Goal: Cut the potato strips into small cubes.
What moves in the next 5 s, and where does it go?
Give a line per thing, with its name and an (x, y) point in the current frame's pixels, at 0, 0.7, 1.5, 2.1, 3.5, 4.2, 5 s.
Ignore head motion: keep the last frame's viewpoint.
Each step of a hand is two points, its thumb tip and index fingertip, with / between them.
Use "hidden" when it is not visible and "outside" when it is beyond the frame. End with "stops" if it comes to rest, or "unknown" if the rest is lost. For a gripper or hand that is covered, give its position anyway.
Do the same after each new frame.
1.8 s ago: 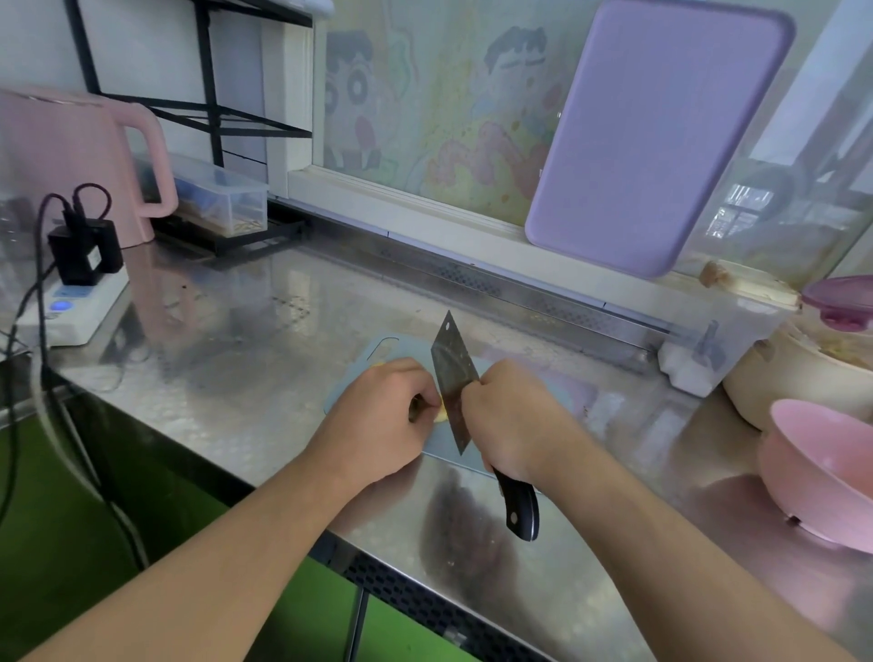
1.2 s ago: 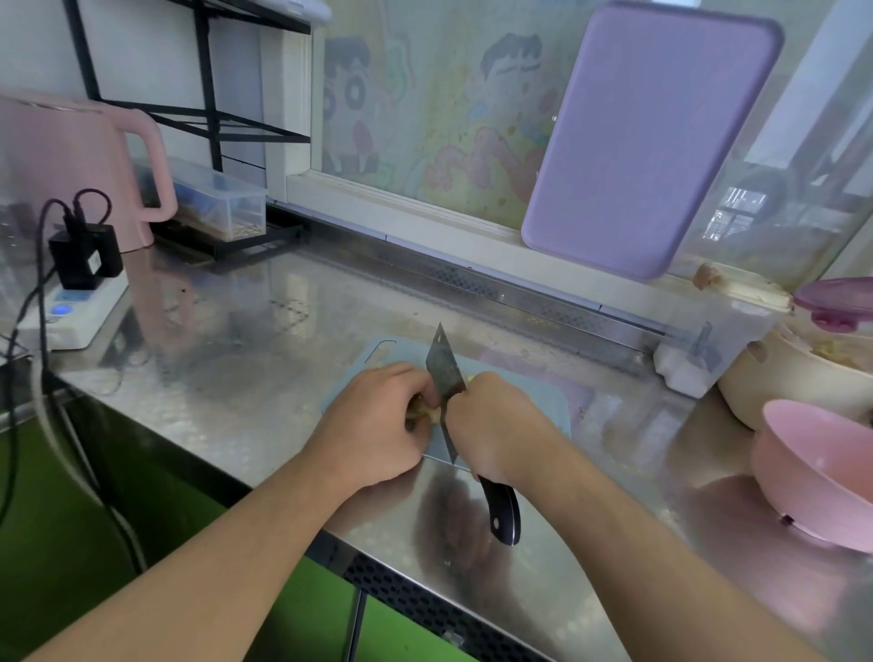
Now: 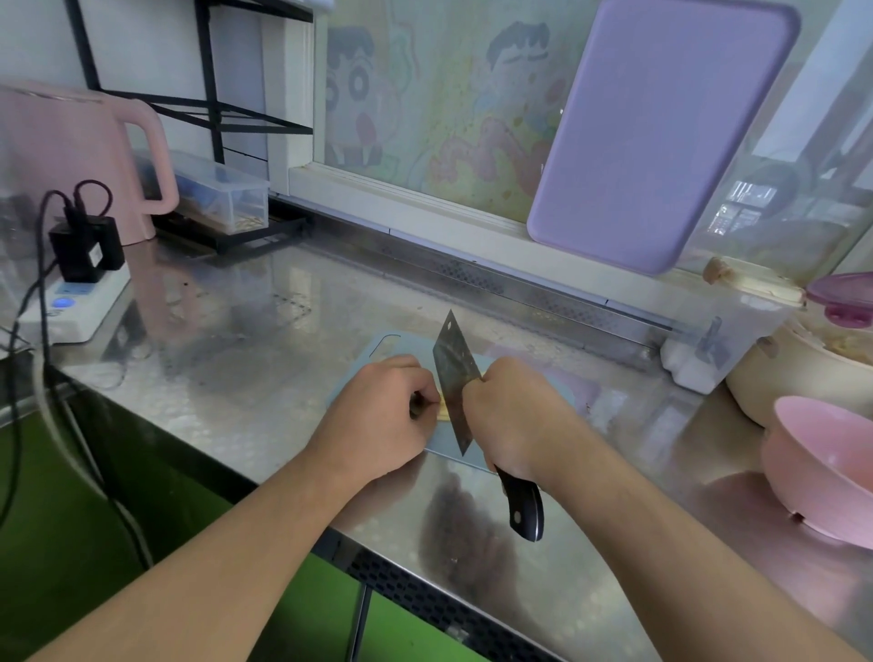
cleaver with black handle: (473, 412) (469, 405) (464, 420) (467, 407) (470, 404) (460, 411) (445, 414)
right hand: (494, 416)/(497, 421) (486, 409)/(476, 420) (483, 420)/(484, 436) (475, 389)/(470, 412) (477, 393)/(471, 412) (467, 398)/(466, 415) (451, 420)/(463, 437)

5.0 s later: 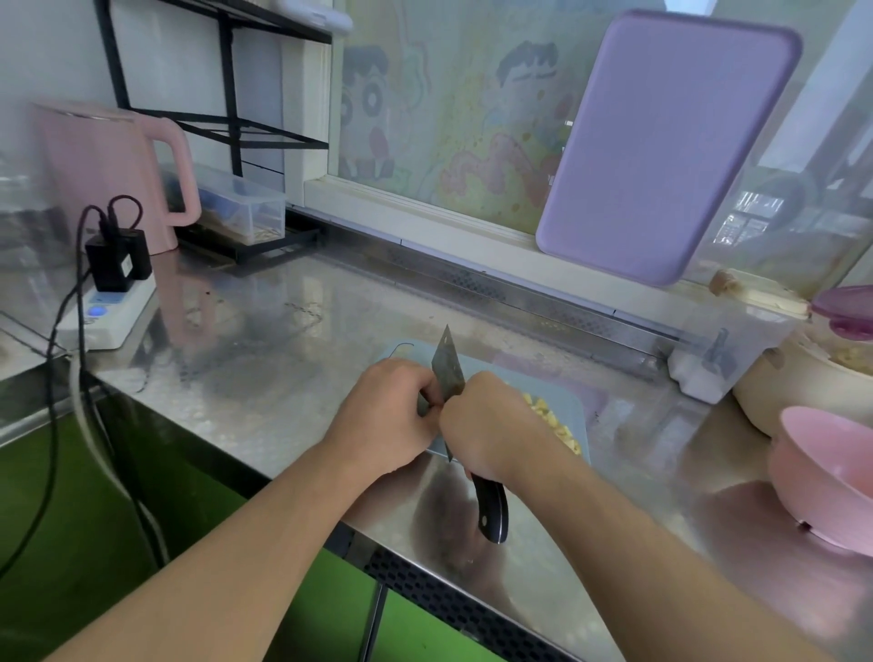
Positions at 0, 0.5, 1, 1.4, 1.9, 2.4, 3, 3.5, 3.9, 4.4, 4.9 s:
cleaver with black handle: (460, 420) (470, 419) (470, 418) (476, 411) (464, 420) (449, 424) (493, 412) (516, 404) stops
bunch of cut potato strips: (438, 411) (435, 409) (441, 415) (446, 418) (425, 409) (410, 406) (446, 404) (465, 410) stops
left hand: (432, 416)/(440, 416) (422, 414)/(430, 413) (442, 417)/(441, 412) (438, 415)/(439, 415) (411, 402)/(426, 397) (421, 420)/(423, 414) (432, 404)/(429, 410) (440, 408)/(443, 407) (448, 417)/(450, 418) (434, 390)/(441, 402) (452, 407)/(449, 411)
right hand: (465, 427)/(478, 443) (486, 429)/(480, 436) (475, 406)/(467, 426) (482, 397)/(473, 414) (473, 404)/(471, 427) (437, 403)/(439, 409) (505, 399)/(504, 421) (524, 392)/(524, 427) (530, 398)/(532, 424) (531, 396)/(527, 422) (529, 395)/(520, 422)

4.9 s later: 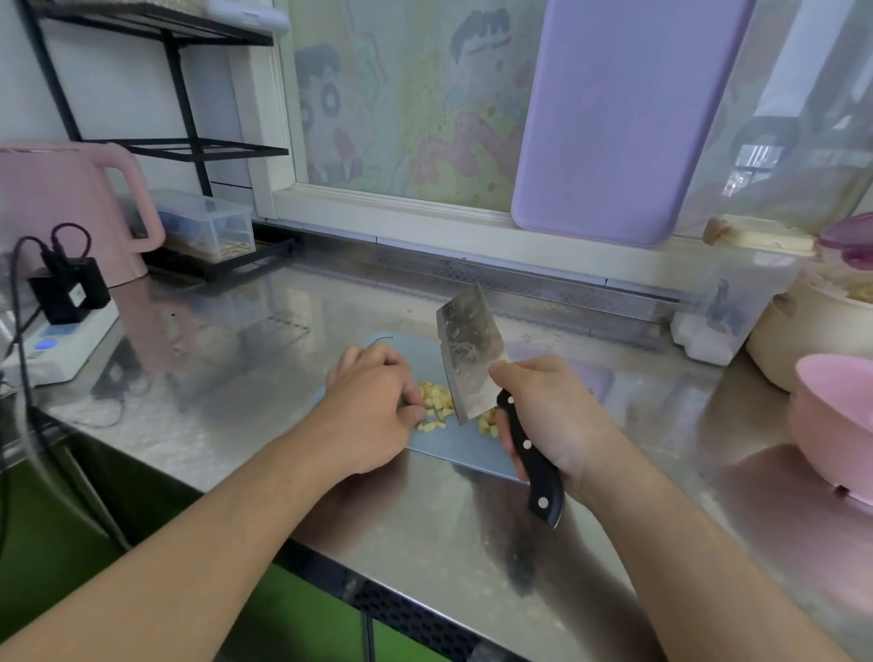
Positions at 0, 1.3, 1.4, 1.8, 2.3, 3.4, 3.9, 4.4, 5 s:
cleaver with black handle: (491, 388) (490, 390) (480, 397) (444, 420) (418, 433) (463, 420) (481, 415) (471, 416) (464, 427)
left hand: (424, 401)/(421, 405) (383, 360)/(389, 364) (352, 345)/(357, 347) (359, 350)/(371, 345) (370, 348)/(373, 348) (403, 402)/(413, 396) (420, 406)/(422, 410) stops
right hand: (500, 377)/(492, 407) (496, 376)/(488, 404) (484, 386)/(485, 418) (442, 418)/(439, 448) (422, 420)/(418, 462) (464, 414)/(458, 445) (478, 415)/(482, 444) (470, 410)/(472, 443) (467, 424)/(479, 444)

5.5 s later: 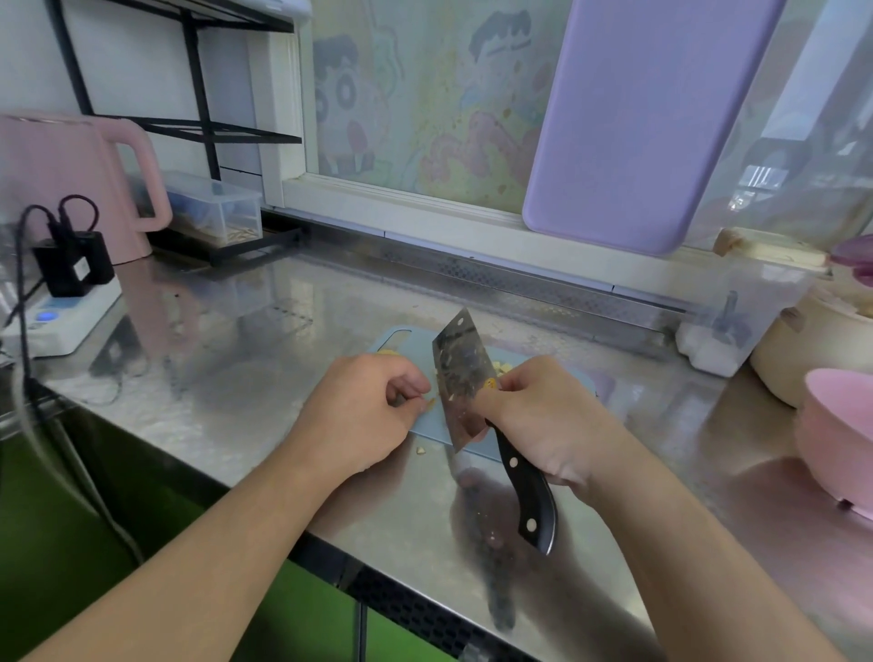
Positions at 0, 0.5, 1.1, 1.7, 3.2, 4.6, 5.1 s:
cleaver with black handle: (483, 411) (482, 412) (481, 417) (490, 405) (511, 385) (511, 393) (496, 417)
bunch of cut potato strips: (447, 391) (447, 391) (447, 391) (447, 391) (447, 391) (447, 391) (519, 368)
rounded potato chunk: (387, 356) (387, 356) (387, 356) (387, 356) (387, 356) (387, 356) (406, 366)
left hand: (421, 401)/(428, 395) (426, 404)/(423, 408) (424, 400)/(424, 407) (424, 395)/(429, 406) (417, 446)/(448, 446) (386, 364)/(412, 336) (397, 375)/(399, 341)
right hand: (474, 402)/(477, 429) (476, 406)/(475, 441) (479, 408)/(494, 432) (487, 399)/(504, 436) (516, 384)/(529, 407) (506, 391)/(518, 420) (497, 407)/(500, 428)

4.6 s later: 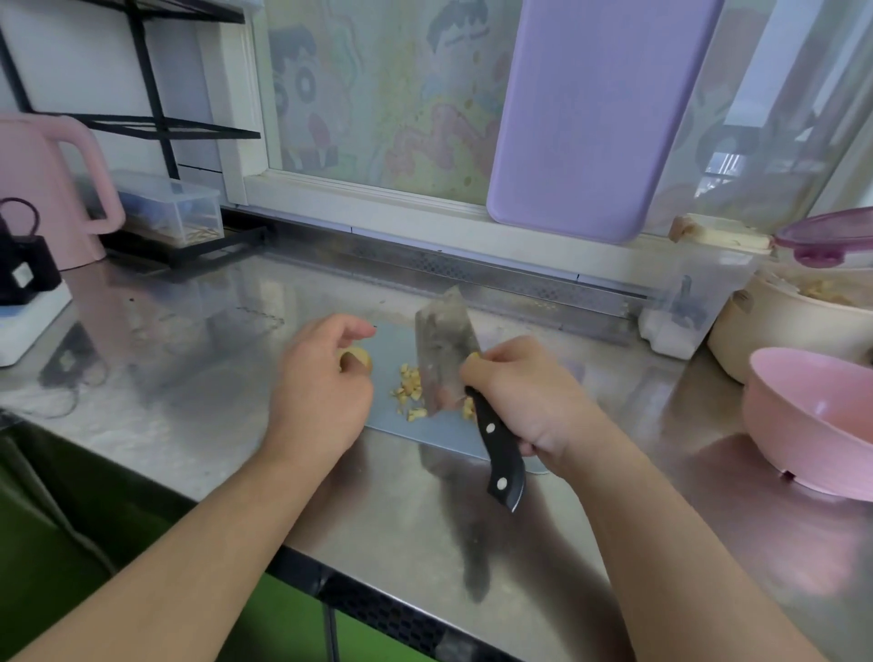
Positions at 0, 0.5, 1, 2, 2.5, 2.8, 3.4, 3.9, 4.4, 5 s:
cleaver with black handle: (464, 385) (452, 409) (454, 409) (484, 399) (516, 364) (494, 373) (466, 396) (466, 394) (462, 397) (462, 385)
bunch of cut potato strips: (409, 390) (467, 362) (468, 361) (468, 373) stops
rounded potato chunk: (356, 360) (359, 364) (370, 364) (371, 365) (385, 370) (401, 382) (403, 387) (398, 371) (418, 373) (413, 375)
left hand: (344, 361)/(370, 331) (357, 372)/(360, 337) (374, 374)/(356, 333) (373, 376)/(357, 338) (391, 372)/(373, 328) (409, 391)/(397, 339) (417, 390)/(402, 367) (421, 389)/(402, 336) (428, 392)/(423, 341) (432, 383)/(419, 349)
right hand: (461, 382)/(470, 411) (453, 399)/(456, 419) (454, 400)/(467, 428) (484, 396)/(496, 421) (522, 366)/(537, 380) (497, 374)/(508, 395) (463, 384)/(477, 412) (463, 381)/(480, 416) (463, 385)/(465, 415) (458, 372)/(460, 405)

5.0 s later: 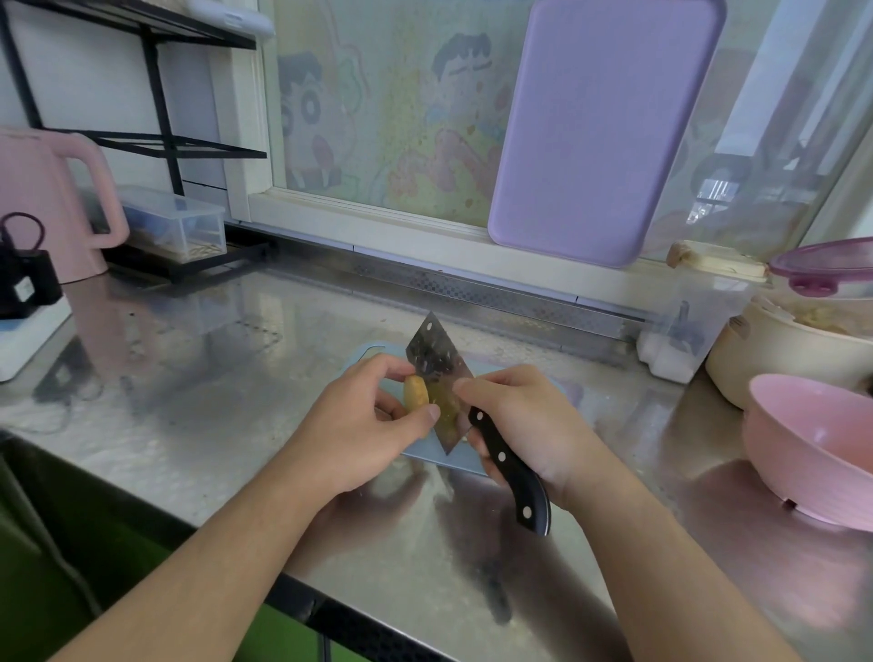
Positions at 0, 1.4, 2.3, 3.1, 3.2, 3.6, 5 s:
cleaver with black handle: (465, 408) (473, 388) (492, 408) (508, 397) (509, 393) (510, 390) (508, 401)
rounded potato chunk: (416, 397) (422, 394) (409, 395) (411, 389) (411, 389) (409, 387) (392, 408)
thin potato slice: hidden hidden hidden (512, 367) (512, 368) (514, 363) (496, 377)
left hand: (435, 405)/(422, 371) (431, 394)/(419, 364) (408, 393)/(400, 368) (413, 405)/(426, 375) (412, 404)/(424, 373) (412, 400)/(420, 372) (456, 356)/(488, 367)
right hand: (461, 395)/(464, 428) (482, 368)/(495, 409) (498, 392)/(511, 419) (510, 417)/(522, 410) (508, 417)/(520, 414) (508, 412)/(520, 402) (525, 407)/(529, 380)

